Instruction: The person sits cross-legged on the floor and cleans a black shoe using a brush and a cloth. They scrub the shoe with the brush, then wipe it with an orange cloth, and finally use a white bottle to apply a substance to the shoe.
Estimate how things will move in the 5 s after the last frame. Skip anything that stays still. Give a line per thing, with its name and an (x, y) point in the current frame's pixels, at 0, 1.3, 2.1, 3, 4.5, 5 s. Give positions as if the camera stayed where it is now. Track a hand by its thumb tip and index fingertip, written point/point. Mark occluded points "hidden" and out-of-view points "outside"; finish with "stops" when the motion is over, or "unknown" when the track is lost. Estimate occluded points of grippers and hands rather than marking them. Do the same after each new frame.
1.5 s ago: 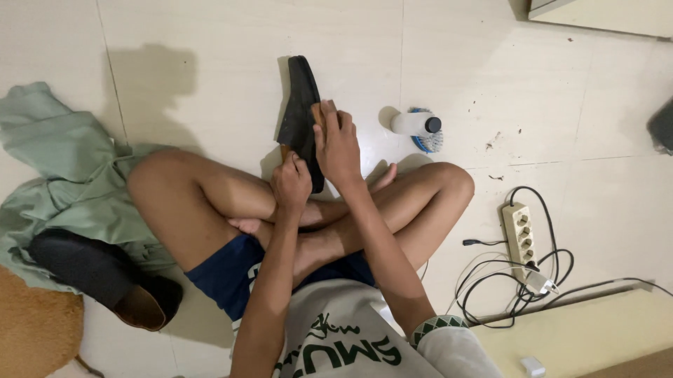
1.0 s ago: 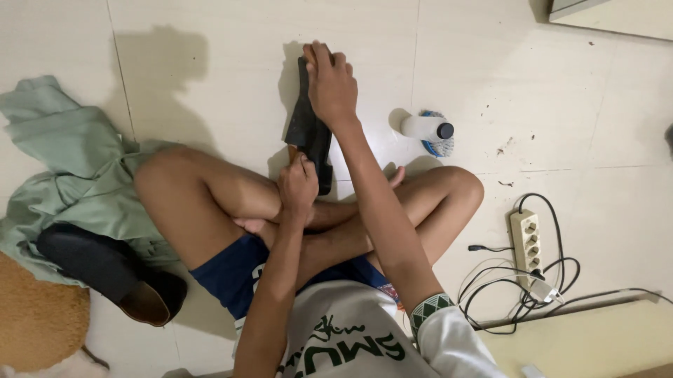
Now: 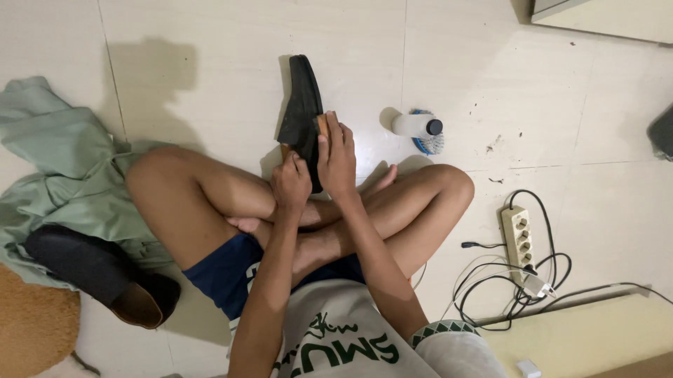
black leather shoe: (301, 119) (302, 120) (295, 124) (297, 119) (302, 131) (296, 138)
wooden shoe brush: (323, 127) (326, 126) (319, 65) (322, 103) (334, 172) (315, 207)
left hand: (294, 154)/(298, 168) (294, 156)/(297, 170) (295, 160)/(297, 170) (293, 156)/(297, 170) (318, 179)/(308, 174) (301, 169)/(297, 175)
right hand: (322, 134)/(329, 110) (312, 141)/(339, 113) (308, 81)/(317, 51) (313, 114)/(328, 87) (326, 180)/(343, 155) (310, 224)/(317, 199)

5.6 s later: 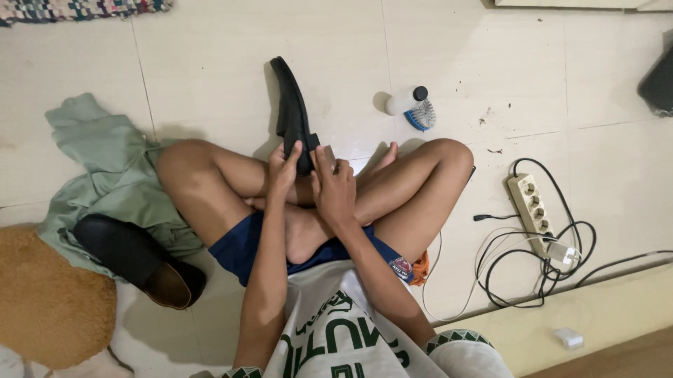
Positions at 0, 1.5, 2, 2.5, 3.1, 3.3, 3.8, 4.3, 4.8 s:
wooden shoe brush: (321, 159) (314, 162) (308, 128) (318, 167) (316, 134) (320, 160) (312, 122) (302, 81) (285, 53)
right hand: (314, 171)/(319, 146) (305, 178)/(310, 151) (298, 144)/(306, 118) (309, 182)/(313, 157) (306, 149)/(314, 123) (310, 174)/(317, 148) (302, 137)/(311, 111) (294, 91)/(301, 69) (280, 63)/(283, 45)

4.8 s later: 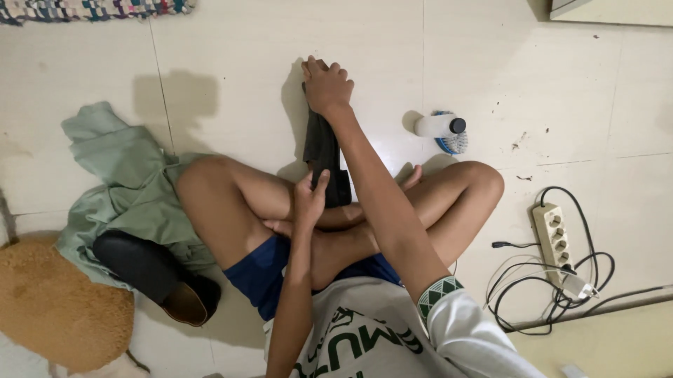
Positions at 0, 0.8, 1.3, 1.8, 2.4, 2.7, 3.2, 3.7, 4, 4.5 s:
black leather shoe: (322, 142) (322, 129) (321, 131) (322, 130) (322, 130) (322, 130) (322, 130) (322, 130) (322, 130) (320, 119)
wooden shoe brush: (313, 67) (372, 143) (389, 144) (392, 143) stops
orange cloth: (433, 291) (433, 291) (433, 291) (433, 291) (433, 291) (433, 291) (428, 292) (519, 272) (406, 202) (340, 159)
left hand: (325, 171)/(320, 188) (326, 165)/(318, 175) (312, 165)/(305, 163) (169, 200)/(158, 194) (108, 231)/(87, 227) (147, 222)/(117, 226) (153, 232)/(117, 227) (218, 198)/(204, 178) (315, 168)/(307, 158) (317, 161)/(319, 163)
right hand: (308, 79)/(313, 58) (381, 134)/(372, 122) (408, 142)/(406, 144) (412, 145)/(417, 145) (403, 177)/(415, 165) (423, 210)/(425, 200) (420, 283)/(433, 277) (512, 259)/(544, 262) (402, 192)/(423, 175) (327, 166)/(343, 142)

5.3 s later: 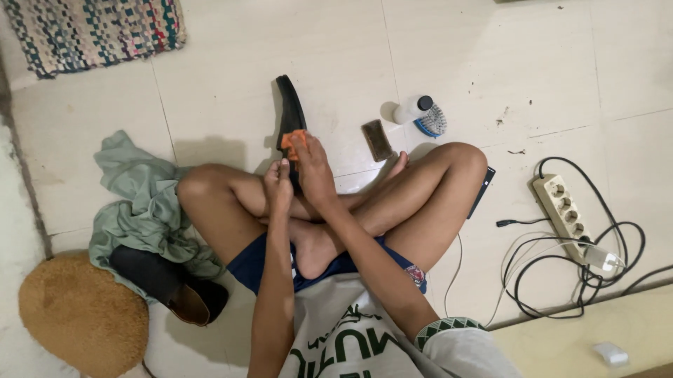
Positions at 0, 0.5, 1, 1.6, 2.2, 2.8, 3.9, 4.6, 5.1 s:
black leather shoe: (291, 123) (294, 134) (292, 134) (282, 144) (288, 133) (288, 124) (274, 139) (243, 132) (251, 129)
orange cloth: (296, 143) (300, 179) (293, 159) (286, 113) (286, 75) (270, 65) (356, 164) (335, 92) (306, 81)
left hand: (283, 159)/(290, 164) (283, 163)/(288, 166) (284, 163)/(290, 168) (281, 168)/(288, 172) (281, 164)/(288, 175) (283, 159)/(284, 177) (260, 163)/(267, 170) (221, 174)/(233, 177) (230, 171)/(240, 172)
right hand: (296, 154)/(292, 136) (301, 191)/(292, 179) (298, 165)/(291, 150) (294, 126)/(291, 107) (290, 79)/(287, 72) (284, 73)/(275, 74) (330, 189)/(349, 160) (324, 105)/(332, 82) (292, 95)/(295, 70)

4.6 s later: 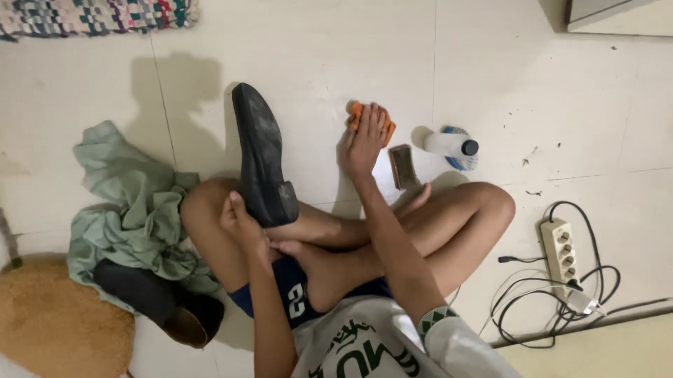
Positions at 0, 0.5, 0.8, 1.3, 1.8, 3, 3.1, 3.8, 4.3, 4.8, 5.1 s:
black leather shoe: (263, 155) (272, 151) (270, 154) (274, 153) (273, 158) (275, 156) (278, 157) (289, 168) (322, 188) (332, 193) (331, 195)
orange cloth: (371, 122) (344, 109) (323, 152) (336, 72) (312, 111) (374, 78) (373, 104) (360, 184) (350, 231) (361, 189) (374, 175)
left hand: (232, 197)/(244, 200) (240, 191)/(252, 193) (239, 192)/(252, 193) (241, 189)/(251, 197) (239, 194)/(250, 194) (242, 189)/(254, 191) (245, 187)/(254, 188) (273, 192)/(279, 190) (306, 202)/(306, 204) (313, 205)/(314, 212) (311, 207)/(311, 216)
right hand: (353, 127)/(367, 105) (321, 116)/(330, 89) (300, 165)/(304, 138) (319, 88)/(318, 56) (295, 136)/(295, 105) (366, 96)/(380, 66) (364, 120)/(377, 92) (360, 186)/(357, 183) (356, 233)/(354, 214) (362, 197)/(365, 186) (373, 184)/(376, 169)

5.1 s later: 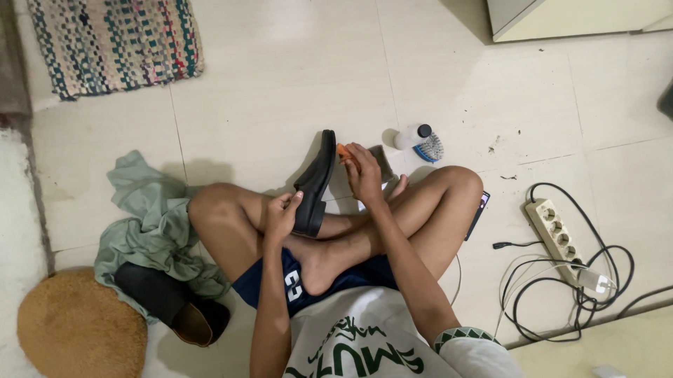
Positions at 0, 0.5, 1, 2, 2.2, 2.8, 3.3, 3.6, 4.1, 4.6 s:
orange cloth: (343, 152) (334, 164) (324, 190) (324, 195) (326, 199) (326, 195) (322, 192) (325, 213) (327, 189) (326, 168)
right hand: (344, 161)/(343, 146) (336, 174)/(335, 160) (328, 202)/(322, 188) (326, 206)/(324, 203) (330, 213)/(327, 211) (328, 196)/(323, 189) (323, 211)/(327, 180) (322, 219)/(326, 201) (326, 169)/(332, 170) (311, 176)/(334, 152)

